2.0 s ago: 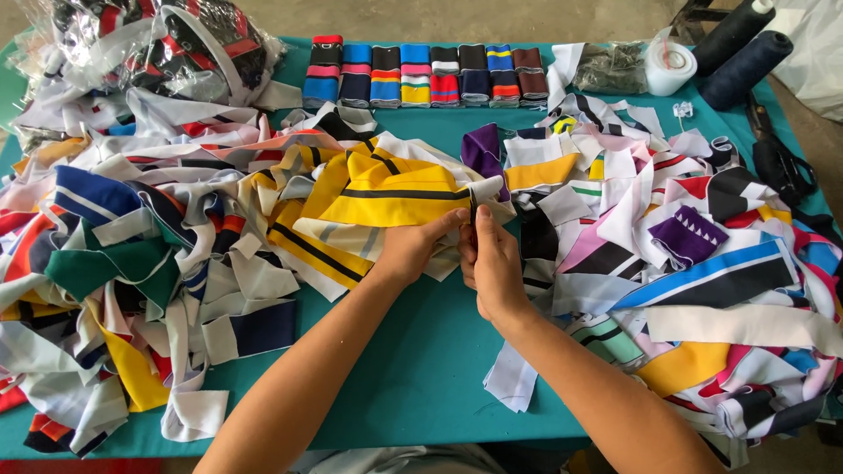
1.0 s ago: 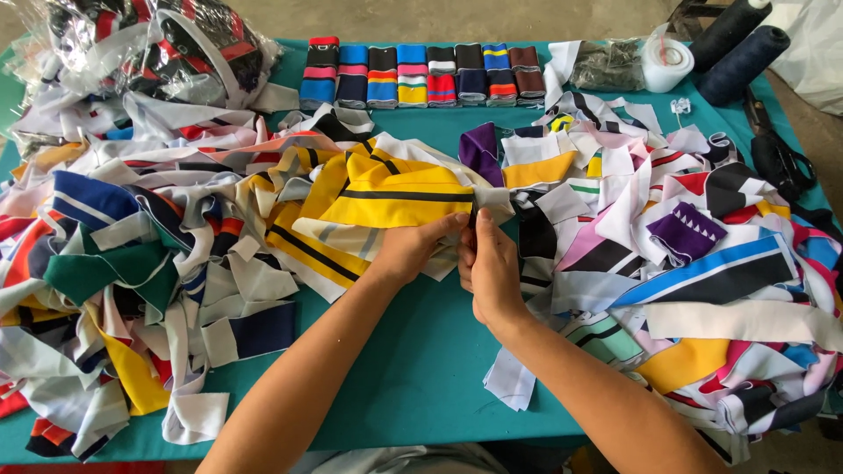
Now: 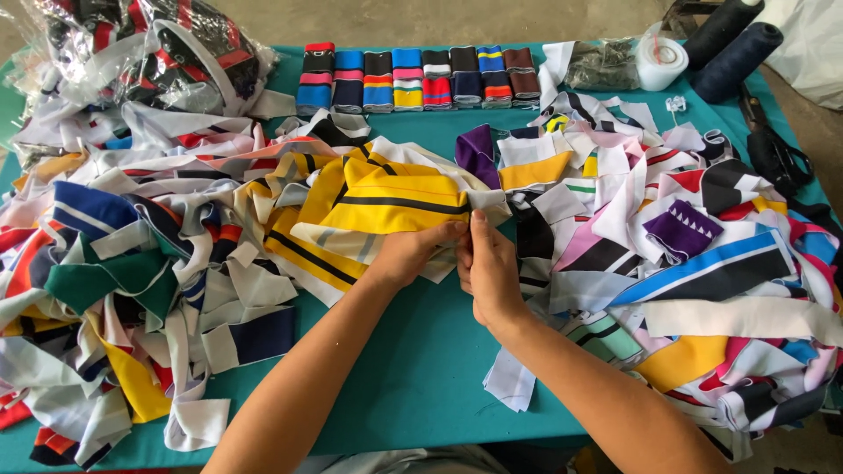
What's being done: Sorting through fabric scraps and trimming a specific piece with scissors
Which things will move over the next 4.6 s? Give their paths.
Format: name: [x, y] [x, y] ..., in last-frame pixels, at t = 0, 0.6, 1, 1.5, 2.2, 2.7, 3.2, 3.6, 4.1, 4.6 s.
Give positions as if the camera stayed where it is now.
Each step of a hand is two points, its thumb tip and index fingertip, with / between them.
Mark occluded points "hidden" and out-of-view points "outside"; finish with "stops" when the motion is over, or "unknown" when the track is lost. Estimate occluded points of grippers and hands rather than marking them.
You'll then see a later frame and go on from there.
yellow fabric with black stripes: [390, 196] [390, 197] [388, 198] [384, 197] [381, 191] [395, 193] [450, 170] [465, 159] [463, 184] [458, 177]
small thread snips: [469, 213] [468, 214] [467, 216] [463, 220] [518, 198] [511, 182] [606, 183] [667, 211] [569, 186] [528, 193]
left hand: [465, 220]/[458, 206] [462, 222]/[455, 206] [462, 225]/[454, 210] [454, 225]/[439, 220] [424, 217]/[422, 196] [456, 211]/[459, 196] [424, 173]/[434, 153] [354, 130]/[375, 120] [461, 178]/[445, 213] [468, 193]/[464, 195]
right hand: [481, 213]/[463, 248] [482, 214]/[458, 244] [478, 214]/[459, 245] [474, 211]/[459, 247] [486, 190]/[488, 199] [489, 202]/[487, 206] [581, 179]/[579, 179] [639, 190]/[657, 183] [535, 184]/[533, 177] [473, 206]/[494, 190]

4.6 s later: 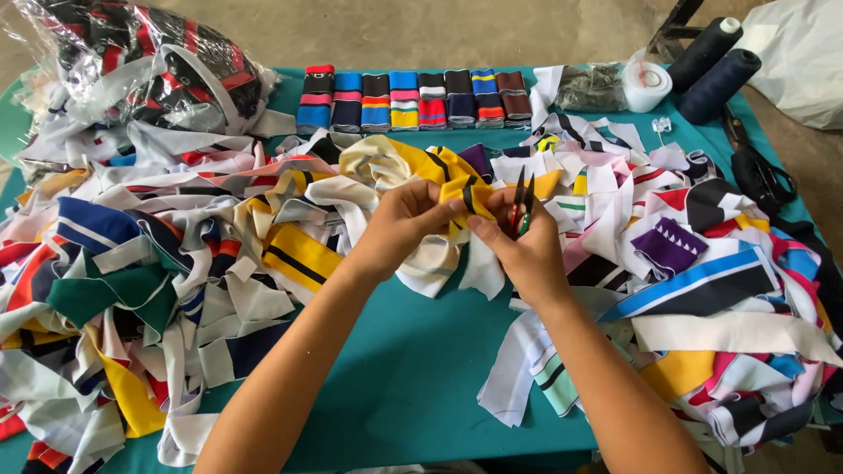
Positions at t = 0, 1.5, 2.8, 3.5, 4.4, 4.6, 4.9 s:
yellow fabric with black stripes: [454, 188] [447, 202] [427, 173] [444, 190] [438, 186] stops
small thread snips: [522, 204] [510, 222] [465, 249] [468, 245] [459, 238] stops
left hand: [465, 203]/[460, 206] [440, 177]/[455, 194] [429, 184]/[406, 133] [429, 176]/[442, 175] [456, 207]/[435, 173] [457, 210]/[438, 174] [457, 219]/[440, 175]
right hand: [469, 216]/[489, 202] [465, 223]/[485, 215] [476, 222]/[434, 253] [476, 218]/[446, 255] [467, 223]/[451, 258] stops

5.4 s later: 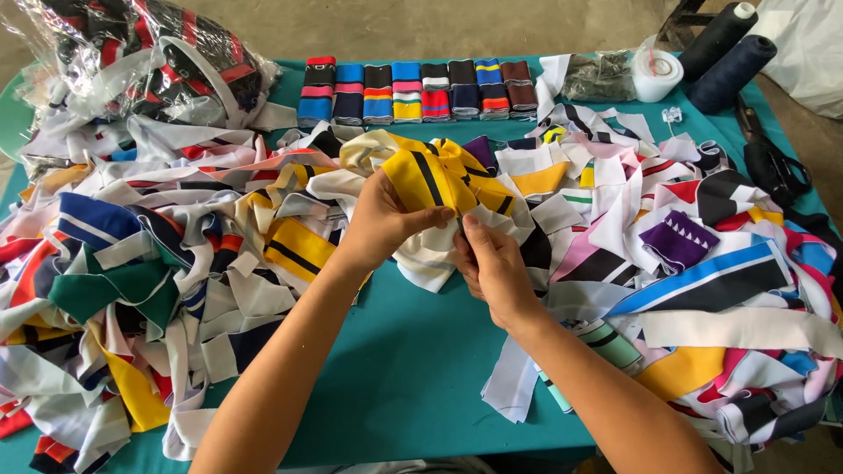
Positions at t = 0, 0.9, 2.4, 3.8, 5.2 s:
left hand: [458, 214]/[442, 168] [458, 212]/[441, 169] [459, 216]/[438, 169] [467, 232]/[453, 175] [468, 246]/[461, 183]

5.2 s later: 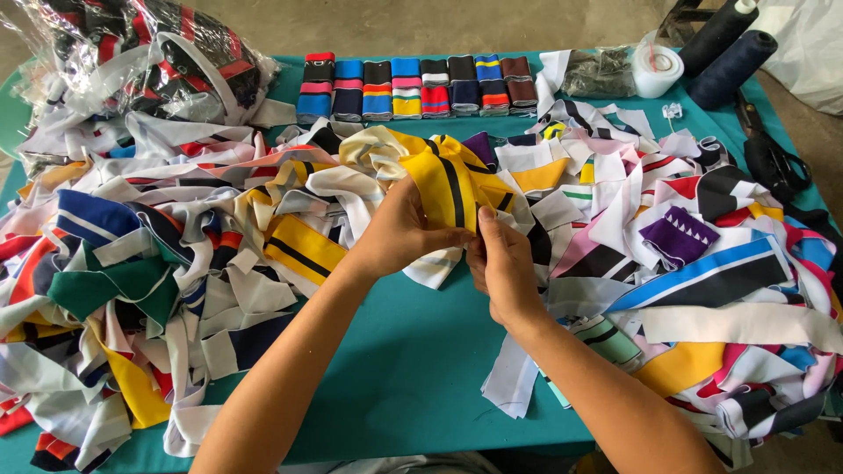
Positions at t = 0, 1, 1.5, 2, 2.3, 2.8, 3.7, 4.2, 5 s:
yellow fabric with black stripes: [450, 184] [439, 210] [426, 205] [407, 185] [435, 177] [490, 167] [433, 212] [427, 201] [422, 199]
small thread snips: [478, 221] [477, 217] [461, 235] [521, 201] [590, 183] [688, 170] [529, 202] [507, 196] [478, 217]
left hand: [469, 242]/[462, 180] [440, 197]/[454, 216] [426, 187]/[428, 210] [324, 146]/[340, 145] [302, 154]/[313, 148] [325, 144]/[345, 141] [397, 197]/[415, 188] [373, 166]/[410, 180] [425, 237]/[426, 210]
right hand: [486, 208]/[474, 248] [460, 222]/[451, 224] [448, 257]/[436, 223] [516, 197]/[514, 182] [575, 168]/[582, 159] [653, 164]/[702, 113] [506, 186]/[503, 187] [499, 194]/[492, 192] [480, 221]/[462, 215]

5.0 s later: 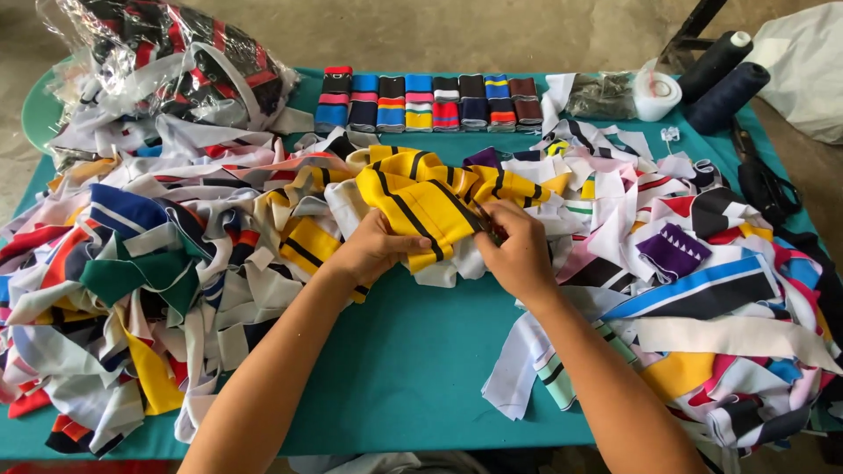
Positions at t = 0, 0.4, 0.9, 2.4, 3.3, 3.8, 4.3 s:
small thread snips: [486, 222] [481, 225] [481, 230] [443, 240] [457, 237] stops
left hand: [436, 238]/[438, 213] [437, 228]/[436, 207] [412, 207]/[410, 199] [422, 201]/[409, 192] [424, 204]/[422, 196] [432, 208]/[426, 205] [445, 223]/[427, 206]
right hand: [488, 227]/[471, 220] [478, 230]/[467, 226] [474, 223]/[461, 219] [459, 233]/[460, 279] [467, 233]/[459, 268] [468, 230]/[462, 270] [468, 232]/[453, 262]

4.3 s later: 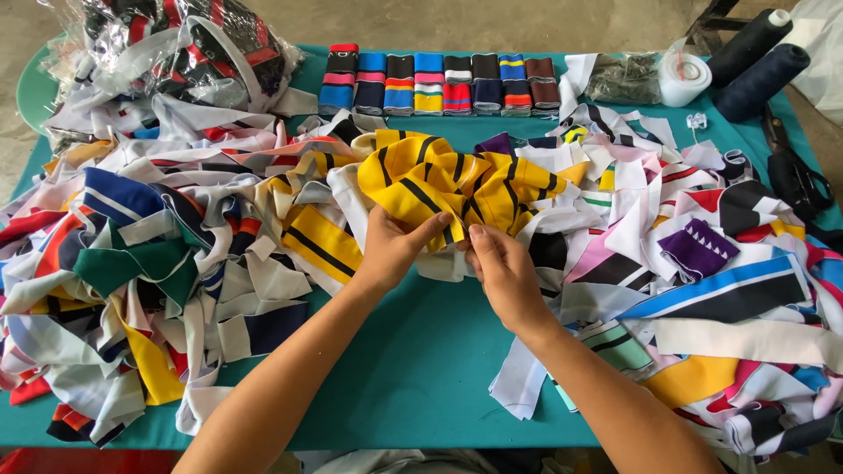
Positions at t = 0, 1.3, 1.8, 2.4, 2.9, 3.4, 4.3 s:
left hand: [453, 216]/[434, 198] [452, 222]/[435, 192] [455, 229]/[441, 198] [462, 233]/[447, 206] [462, 238]/[447, 203] [465, 243]/[451, 206] [466, 258]/[456, 214]
right hand: [478, 226]/[461, 257] [473, 219]/[463, 261] [474, 218]/[474, 266] stops

